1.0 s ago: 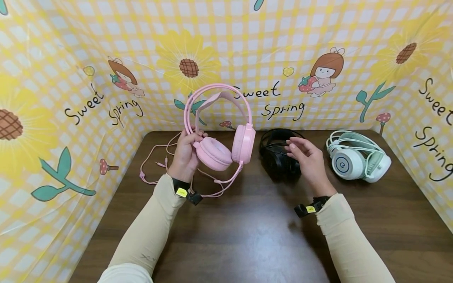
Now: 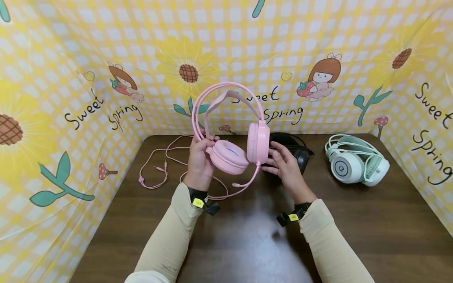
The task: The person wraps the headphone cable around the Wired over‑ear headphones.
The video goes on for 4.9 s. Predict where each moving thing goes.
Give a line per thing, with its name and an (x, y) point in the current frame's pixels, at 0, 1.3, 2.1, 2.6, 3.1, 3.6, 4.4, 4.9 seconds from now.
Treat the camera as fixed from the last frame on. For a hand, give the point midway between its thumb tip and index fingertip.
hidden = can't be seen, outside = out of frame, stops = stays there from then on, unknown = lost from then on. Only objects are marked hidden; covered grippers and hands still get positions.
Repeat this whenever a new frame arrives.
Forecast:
pink wired over-ear headphones: (233, 134) (248, 139) (258, 161) (258, 165) (256, 165) (248, 160) (237, 140) (239, 143)
left hand: (203, 138) (214, 134) (224, 140) (223, 152) (221, 146) (206, 140) (193, 131) (200, 131)
right hand: (264, 146) (269, 142) (273, 148) (274, 151) (272, 151) (279, 146) (267, 151) (268, 159)

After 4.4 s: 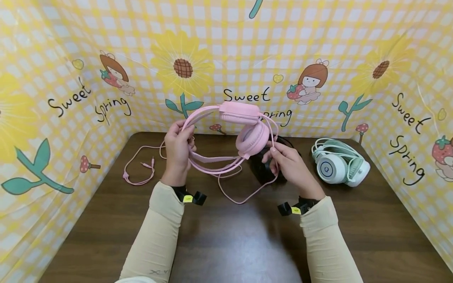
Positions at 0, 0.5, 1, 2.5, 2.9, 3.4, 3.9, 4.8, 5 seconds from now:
pink wired over-ear headphones: (230, 135) (232, 138) (245, 141) (245, 154) (244, 166) (242, 159) (238, 155) (236, 145) (236, 160)
left hand: (186, 124) (193, 124) (214, 131) (231, 144) (229, 151) (223, 144) (209, 137) (198, 129) (205, 136)
right hand: (259, 147) (259, 155) (259, 159) (251, 167) (257, 171) (257, 165) (260, 165) (264, 161) (265, 161)

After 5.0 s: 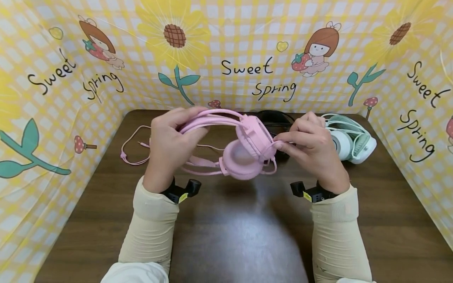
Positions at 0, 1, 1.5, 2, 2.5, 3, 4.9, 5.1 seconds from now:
pink wired over-ear headphones: (234, 144) (244, 171) (240, 170) (238, 176) (241, 179) (246, 175) (238, 104) (234, 100)
left hand: (200, 117) (226, 137) (217, 139) (216, 139) (214, 142) (209, 135) (173, 98) (170, 98)
right hand: (266, 145) (248, 157) (256, 153) (258, 154) (263, 152) (261, 145) (251, 137) (250, 142)

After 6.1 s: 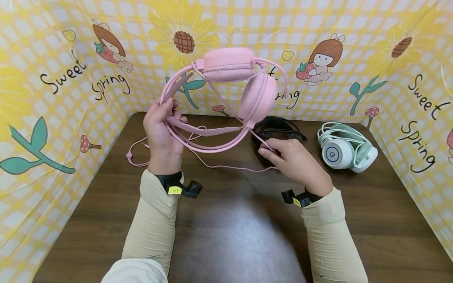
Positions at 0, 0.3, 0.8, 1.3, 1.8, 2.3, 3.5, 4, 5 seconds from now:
pink wired over-ear headphones: (224, 94) (220, 97) (223, 106) (227, 110) (227, 113) (220, 109) (231, 139) (239, 155) (241, 177)
left hand: (165, 98) (167, 95) (173, 97) (183, 98) (190, 101) (187, 101) (217, 122) (223, 137) (219, 159)
right hand: (255, 154) (255, 155) (253, 156) (255, 157) (257, 157) (279, 149) (267, 161) (271, 159) (286, 157)

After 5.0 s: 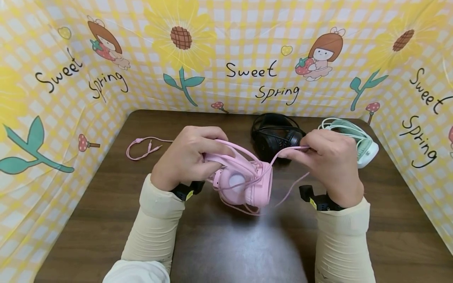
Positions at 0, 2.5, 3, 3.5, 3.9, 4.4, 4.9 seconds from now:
pink wired over-ear headphones: (239, 175) (277, 154) (265, 125) (253, 132) (238, 125) (228, 124) (223, 127)
left hand: (217, 157) (214, 118) (203, 106) (201, 115) (192, 112) (183, 111) (182, 115)

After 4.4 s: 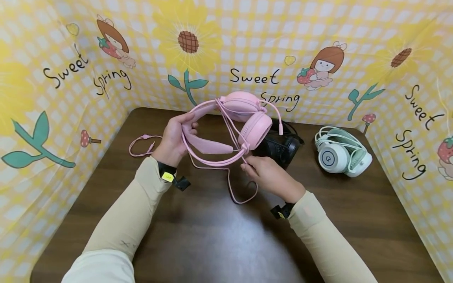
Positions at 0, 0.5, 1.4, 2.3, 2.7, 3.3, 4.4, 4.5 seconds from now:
pink wired over-ear headphones: (230, 128) (225, 131) (226, 144) (216, 147) (211, 150) (214, 162) (227, 196) (228, 196)
left hand: (187, 113) (185, 117) (189, 128) (180, 129) (178, 131) (185, 139) (202, 161) (202, 161)
right hand: (237, 168) (238, 174) (242, 184) (265, 191) (279, 184) (282, 157) (291, 118) (288, 117)

